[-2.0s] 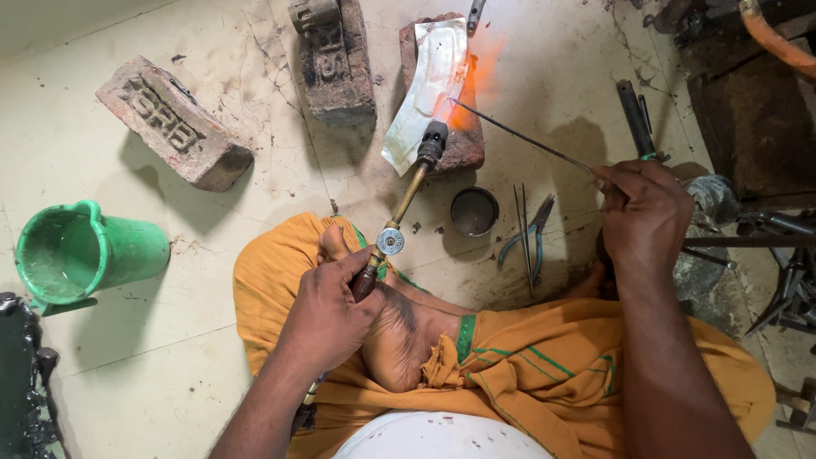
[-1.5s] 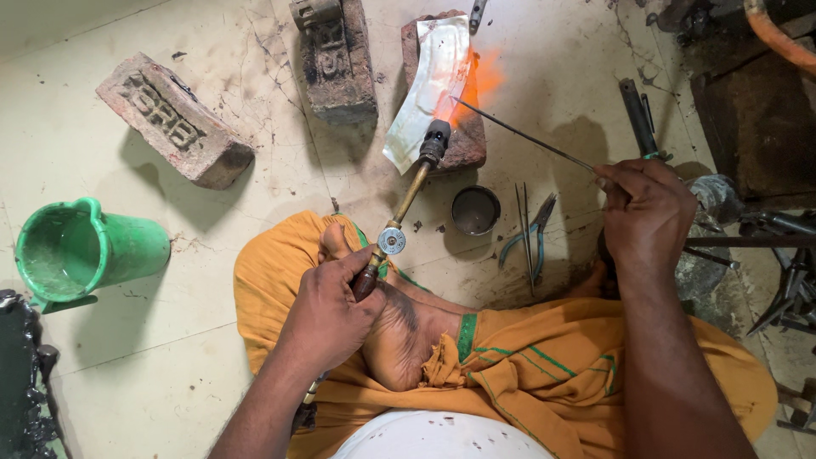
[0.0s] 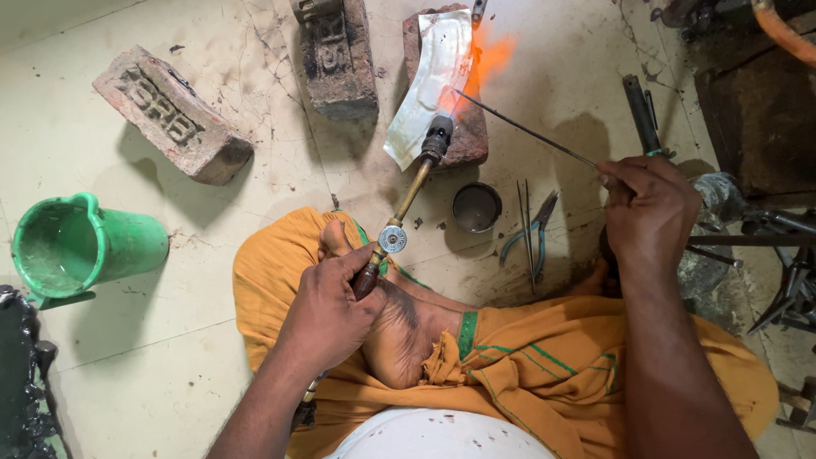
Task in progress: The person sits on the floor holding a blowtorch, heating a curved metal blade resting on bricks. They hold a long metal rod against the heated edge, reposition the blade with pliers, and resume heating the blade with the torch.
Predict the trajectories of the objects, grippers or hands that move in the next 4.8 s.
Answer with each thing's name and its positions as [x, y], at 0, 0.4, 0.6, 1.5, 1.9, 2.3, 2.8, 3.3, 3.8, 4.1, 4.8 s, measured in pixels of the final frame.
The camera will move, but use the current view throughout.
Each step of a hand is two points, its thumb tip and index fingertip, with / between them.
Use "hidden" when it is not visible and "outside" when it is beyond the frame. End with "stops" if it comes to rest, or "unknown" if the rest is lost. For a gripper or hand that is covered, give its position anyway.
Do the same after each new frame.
brass blowtorch: [391, 238] [392, 239] [390, 241] [390, 240] [390, 241] [388, 240] [389, 240] [389, 240] [388, 240] [390, 240] [321, 228]
left hand: [376, 289]/[368, 251] [376, 289]/[369, 249] [373, 292]/[365, 252] [374, 291]/[370, 250] [370, 293]/[366, 252] [372, 293]/[367, 250] [373, 291]/[369, 250] [373, 291]/[372, 253] [372, 292]/[366, 251] [372, 293]/[368, 250] [335, 279]/[334, 263]

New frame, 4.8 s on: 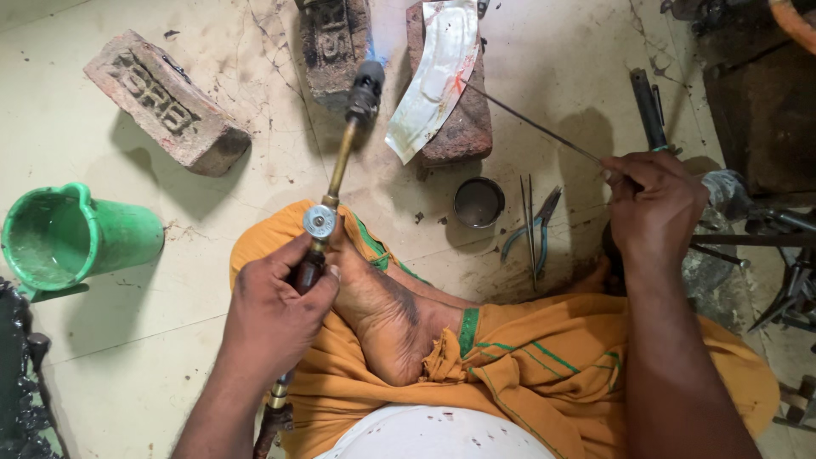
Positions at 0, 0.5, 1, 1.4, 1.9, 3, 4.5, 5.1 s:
brass blowtorch: [320, 222] [382, 253] stops
left hand: [334, 274]/[333, 258] [371, 299]/[367, 257] stops

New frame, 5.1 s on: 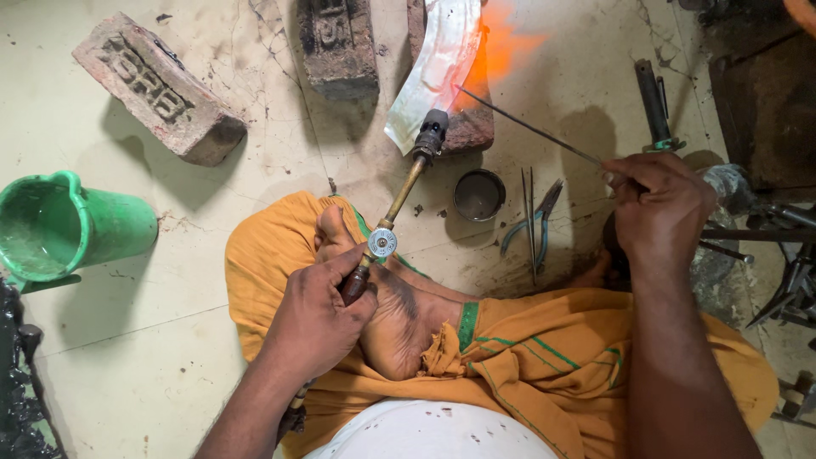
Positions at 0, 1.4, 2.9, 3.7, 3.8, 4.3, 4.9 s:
brass blowtorch: [381, 242] [349, 236] [347, 221] [415, 195] [414, 194] [417, 191] [394, 206]
long thin metal rod with ring end: [569, 147] [575, 131] [540, 223] [488, 242] [488, 243] [515, 265] [482, 263]
left hand: [367, 292]/[364, 246] [350, 288]/[347, 261] [353, 261]/[347, 232] [398, 241]/[397, 205] [397, 241]/[397, 204] [397, 241]/[400, 206] [393, 249]/[384, 218]
right hand: [625, 179]/[613, 162] [626, 168]/[623, 154] [560, 255]/[559, 231] [511, 283]/[507, 256] [510, 283]/[507, 256] [529, 296]/[526, 272] [558, 232]/[564, 219]

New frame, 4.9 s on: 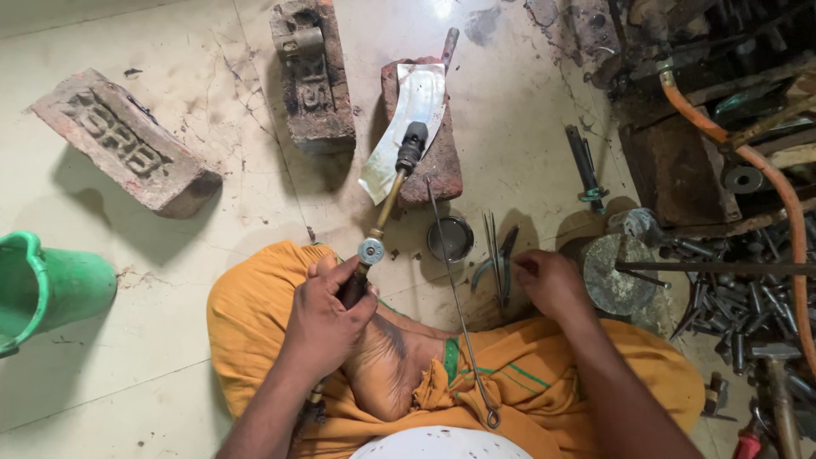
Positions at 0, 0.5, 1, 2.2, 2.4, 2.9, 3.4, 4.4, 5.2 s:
brass blowtorch: [371, 251] [379, 257] [382, 262] [373, 254] [376, 254] [385, 262] [389, 261] [395, 253] [376, 228]
long thin metal rod with ring end: [458, 301] [458, 301] [458, 301] [458, 301] [458, 301] [458, 301] [458, 301] [458, 301] [473, 294]
long steel tweezers: [495, 259] [496, 259] [519, 265] [507, 217] [486, 201] [474, 197] [465, 193] [498, 168] [601, 203]
left hand: [373, 292]/[360, 263] [379, 295]/[372, 264] [370, 309]/[372, 277] [382, 289]/[371, 256] [381, 292]/[372, 260] [388, 297]/[377, 266] [388, 298]/[377, 266] [386, 297]/[384, 267] [370, 280]/[368, 256]
right hand: [513, 267]/[517, 255] [504, 265]/[515, 257] [532, 273]/[533, 258] [547, 229]/[549, 222] [516, 206]/[522, 198] [507, 215]/[510, 205] [504, 209]/[507, 200] [530, 192]/[536, 188] [460, 293]/[455, 271]

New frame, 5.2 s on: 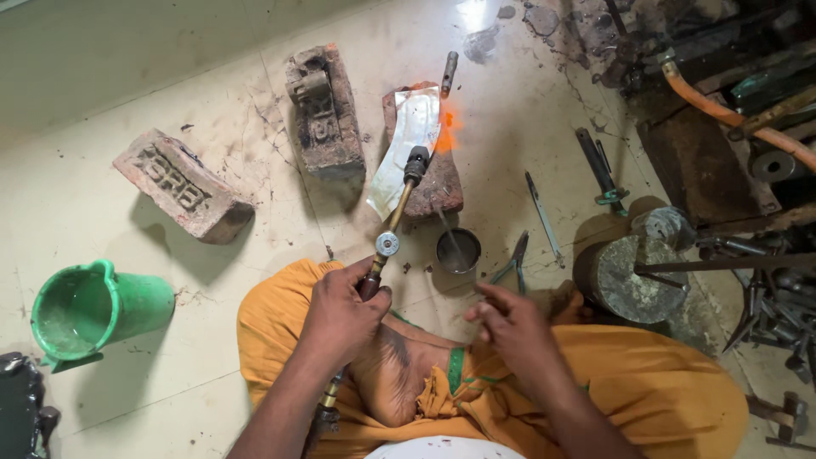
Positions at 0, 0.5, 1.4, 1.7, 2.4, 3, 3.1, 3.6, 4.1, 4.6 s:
brass blowtorch: [388, 244] [377, 247] [369, 246] [370, 246] [365, 245] [366, 251] [366, 251] [366, 255] stops
long thin metal rod with ring end: [482, 303] [551, 189] [528, 204] [527, 206] [546, 188] [537, 203] [536, 204] [536, 204] [533, 196] [531, 196]
left hand: [383, 293]/[383, 270] [374, 297]/[371, 287] [368, 296]/[366, 286] [370, 296]/[370, 281] [363, 296]/[364, 281] [362, 302]/[364, 278] [361, 303]/[363, 284] [361, 305]/[363, 283] [359, 307]/[359, 287] [358, 310]/[354, 297]
right hand: [481, 305]/[477, 283] [564, 207]/[557, 190] [537, 219]/[529, 204] [535, 219]/[528, 205] [557, 209]/[549, 191] [550, 217]/[540, 200] [550, 218]/[541, 202] [550, 220]/[539, 202] [550, 214]/[540, 197] [546, 213]/[538, 196]

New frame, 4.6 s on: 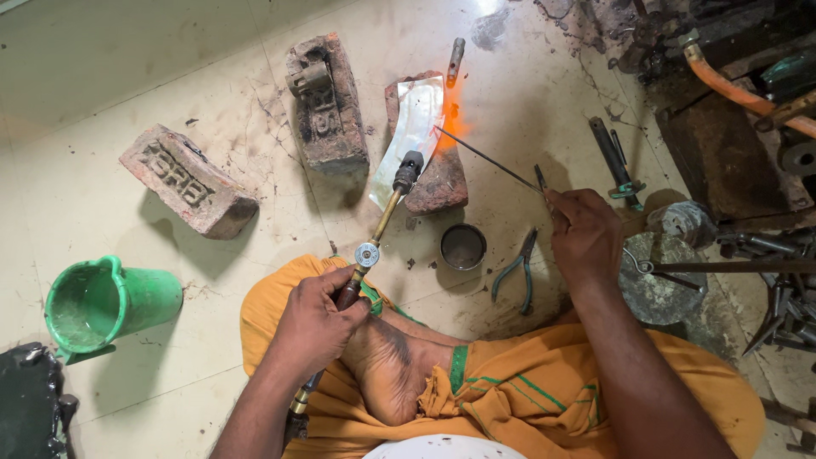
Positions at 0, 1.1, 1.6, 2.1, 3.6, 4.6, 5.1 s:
brass blowtorch: [366, 255] [363, 265] [366, 264] [364, 267] [332, 255] [356, 268] [356, 268]

